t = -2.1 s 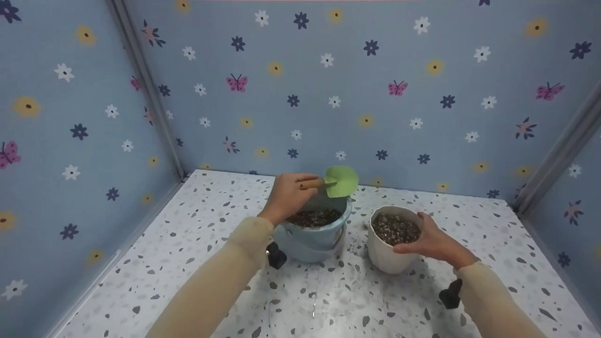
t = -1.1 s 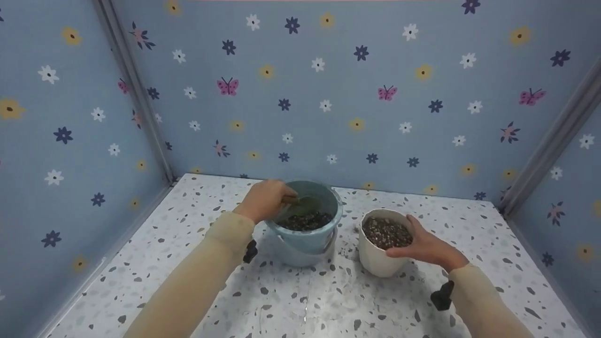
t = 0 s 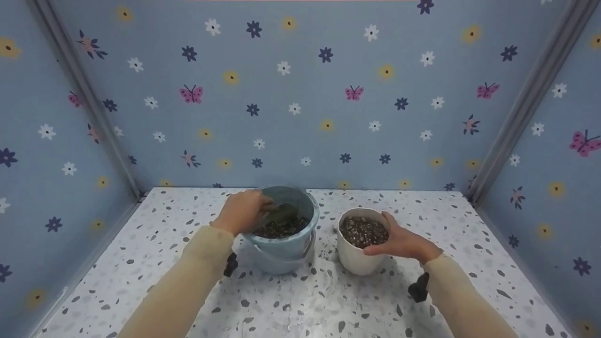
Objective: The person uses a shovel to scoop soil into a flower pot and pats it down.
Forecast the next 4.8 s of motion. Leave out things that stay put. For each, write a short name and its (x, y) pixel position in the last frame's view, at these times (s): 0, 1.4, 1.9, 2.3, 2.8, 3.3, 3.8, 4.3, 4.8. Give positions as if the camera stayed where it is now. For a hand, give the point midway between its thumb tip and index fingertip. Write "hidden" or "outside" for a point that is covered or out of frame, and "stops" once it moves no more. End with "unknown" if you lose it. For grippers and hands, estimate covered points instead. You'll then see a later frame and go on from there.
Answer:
small green shovel with wooden handle: (278, 209) (274, 222) (278, 224) (281, 224) (282, 218) (279, 213) (276, 209) (273, 204) (283, 201)
left hand: (265, 206) (259, 217) (261, 218) (264, 217) (267, 213) (263, 211) (259, 207) (257, 202) (267, 200)

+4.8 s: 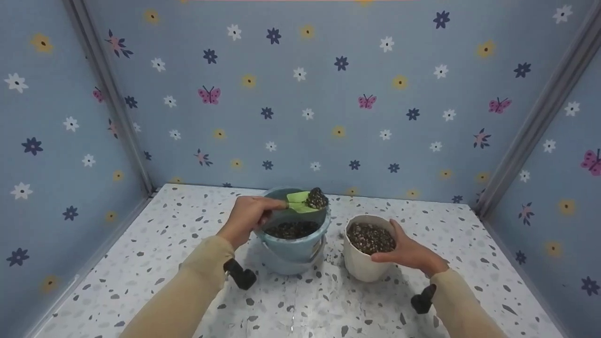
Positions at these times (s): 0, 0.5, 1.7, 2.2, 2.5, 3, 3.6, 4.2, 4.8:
small green shovel with wooden handle: (294, 203) (322, 208) (349, 220) (352, 221) (352, 222) (355, 225) (356, 227) (356, 226) (327, 206)
left hand: (278, 200) (306, 205) (334, 217) (337, 216) (336, 216) (336, 220) (339, 220) (338, 219) (308, 201)

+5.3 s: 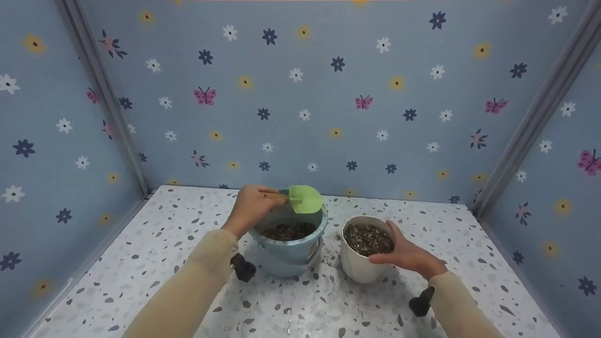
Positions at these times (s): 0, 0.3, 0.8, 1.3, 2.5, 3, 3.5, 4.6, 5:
small green shovel with wooden handle: (296, 199) (285, 200) (271, 223) (279, 229) (284, 227) (290, 222) (290, 218) (287, 206) (310, 203)
left hand: (280, 193) (270, 194) (260, 209) (269, 214) (264, 219) (271, 215) (274, 211) (270, 201) (292, 198)

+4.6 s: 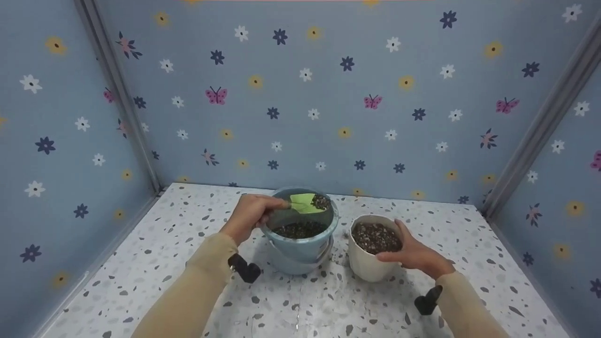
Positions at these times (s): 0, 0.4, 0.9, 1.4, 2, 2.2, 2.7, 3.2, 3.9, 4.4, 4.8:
small green shovel with wooden handle: (297, 204) (319, 201) (349, 214) (359, 219) (364, 221) (355, 210) (308, 199) (306, 213) (295, 223) (289, 225) (296, 224)
left hand: (280, 198) (301, 196) (333, 209) (345, 215) (346, 213) (337, 204) (291, 192) (289, 207) (280, 215) (278, 213) (282, 219)

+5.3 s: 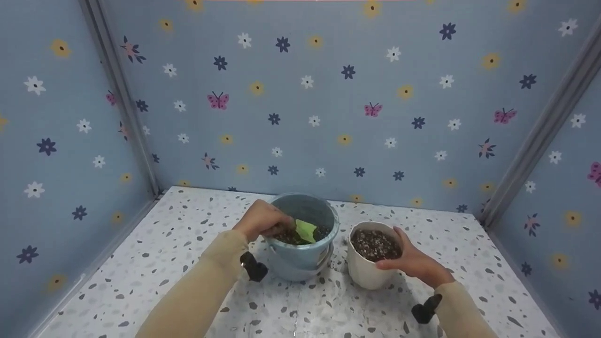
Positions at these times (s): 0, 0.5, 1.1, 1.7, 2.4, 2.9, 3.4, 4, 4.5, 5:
small green shovel with wooden handle: (300, 227) (298, 223) (295, 215) (320, 211) (343, 226) (344, 228) (345, 227) (335, 217) (308, 203) (303, 211)
left hand: (285, 221) (282, 219) (278, 209) (302, 204) (328, 219) (329, 219) (327, 217) (315, 209) (291, 195) (286, 204)

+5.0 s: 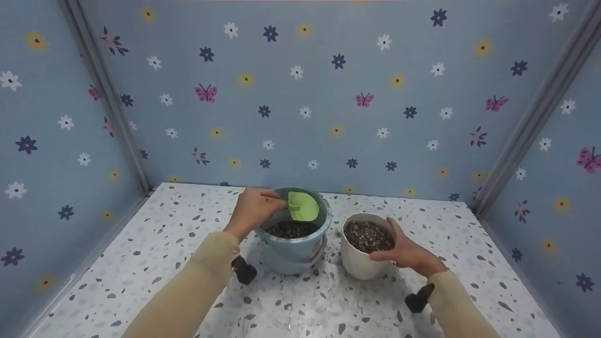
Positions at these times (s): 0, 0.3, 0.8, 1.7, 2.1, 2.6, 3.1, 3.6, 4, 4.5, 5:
small green shovel with wooden handle: (295, 205) (283, 215) (277, 221) (280, 226) (281, 226) stops
left hand: (277, 198) (271, 206) (265, 213) (263, 216) (266, 219) stops

